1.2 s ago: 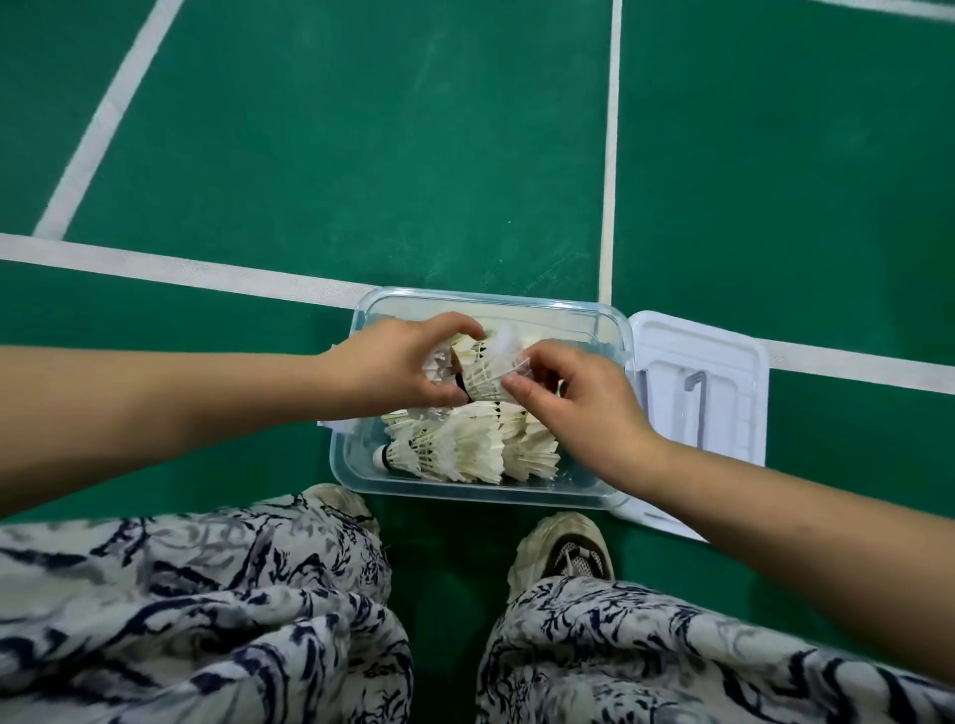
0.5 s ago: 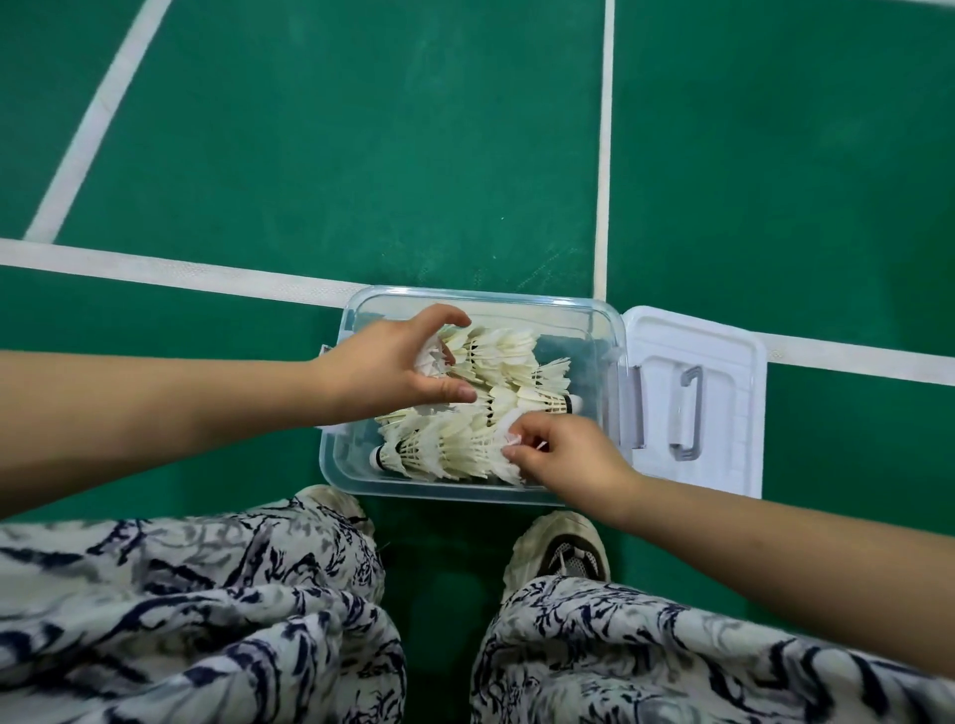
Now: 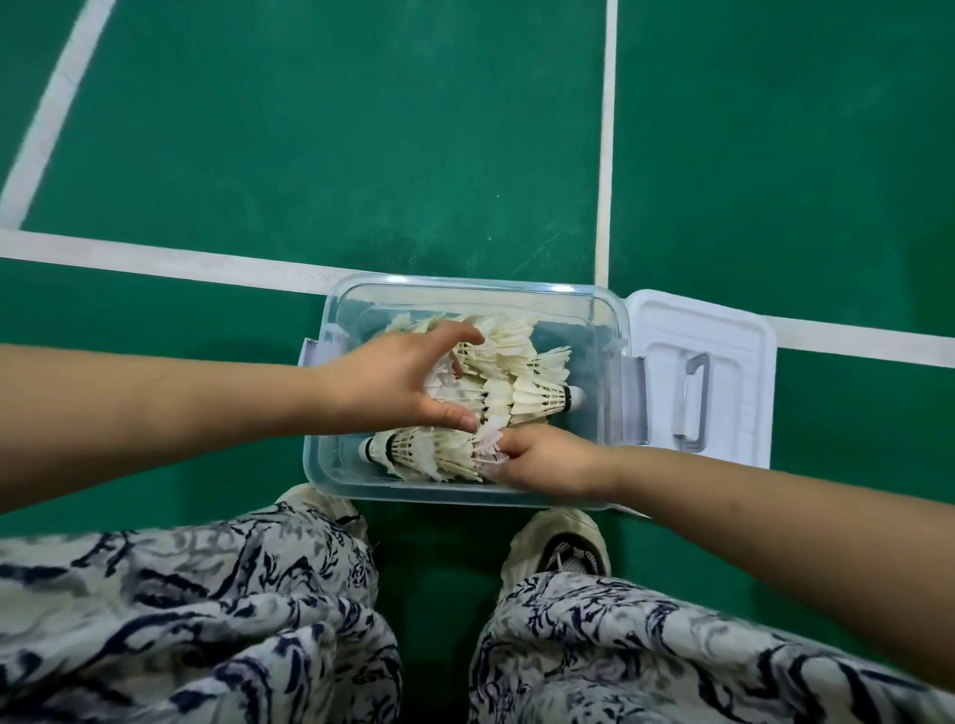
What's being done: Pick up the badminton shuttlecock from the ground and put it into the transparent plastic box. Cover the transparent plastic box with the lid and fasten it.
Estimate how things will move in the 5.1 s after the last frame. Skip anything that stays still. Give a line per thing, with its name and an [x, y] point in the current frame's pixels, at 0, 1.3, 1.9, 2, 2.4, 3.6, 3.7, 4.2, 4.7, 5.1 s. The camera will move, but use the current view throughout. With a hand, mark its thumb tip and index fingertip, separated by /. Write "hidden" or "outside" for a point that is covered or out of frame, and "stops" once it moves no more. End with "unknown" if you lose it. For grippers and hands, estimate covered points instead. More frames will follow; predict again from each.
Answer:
white feather shuttlecock: [446, 382] [539, 418] [508, 448] [508, 447] [534, 451] [534, 451] [534, 451] [534, 451] hidden hidden
white plastic lid with gray handle: [697, 400] [697, 400] [697, 400] [697, 400] [697, 400] [757, 393] [784, 378] [633, 349] [467, 365] [459, 373]
left hand: [485, 424]/[491, 330] [501, 428]/[501, 354] [484, 457]/[496, 405] [487, 456]/[497, 404] [560, 438]/[552, 377] [638, 415]/[633, 363] [641, 417]/[637, 363] [579, 402]/[583, 363] [428, 454]/[431, 442] [396, 440]/[398, 436]
right hand: [482, 468]/[479, 469] [554, 399]/[570, 421] [539, 460]/[542, 473] [540, 457]/[541, 471] [547, 419]/[561, 419] [781, 400]/[779, 371] [817, 386]/[809, 356] [702, 326]/[701, 314] [509, 346]/[497, 335] [483, 361]/[477, 354]

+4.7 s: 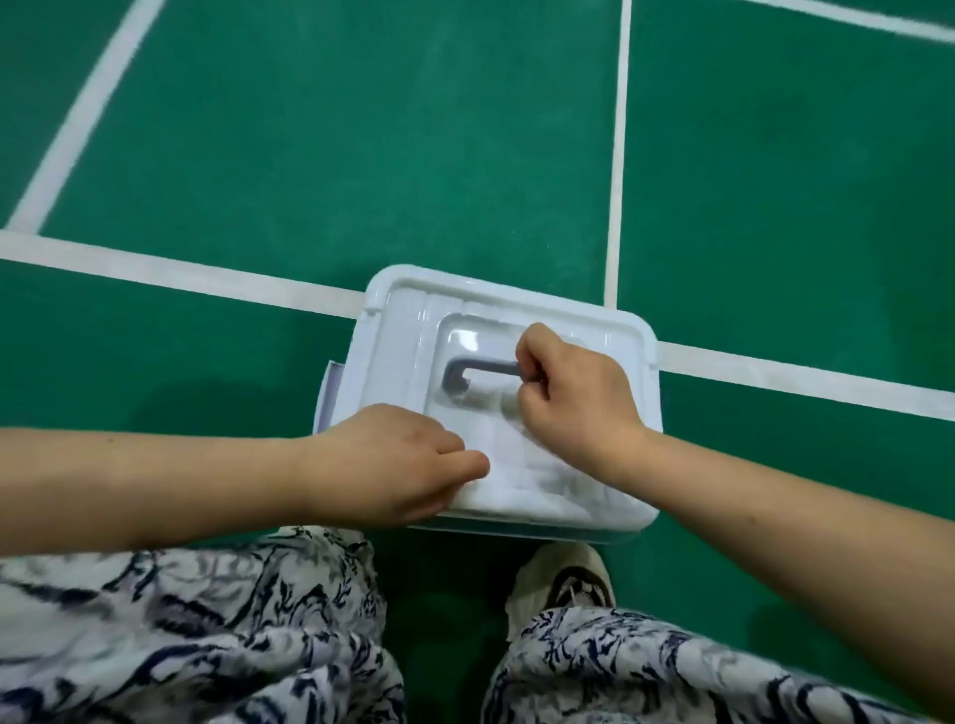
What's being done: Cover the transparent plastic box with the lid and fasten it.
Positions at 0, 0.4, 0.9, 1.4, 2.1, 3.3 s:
white plastic lid with gray handle: [498, 399] [488, 406] [486, 415] [490, 419] [492, 420] [509, 357]
transparent plastic box: [488, 425] [488, 425] [488, 425] [488, 425] [494, 430] [509, 369]
left hand: [457, 484]/[459, 472] [422, 468]/[421, 464] [425, 481]/[424, 479] [415, 449]/[426, 407] [378, 381]/[350, 386] [386, 319]/[363, 332]
right hand: [536, 381]/[527, 371] [513, 395]/[507, 388] [512, 418]/[502, 401] [527, 389]/[516, 375] [602, 398]/[642, 411] [637, 327]/[649, 353]

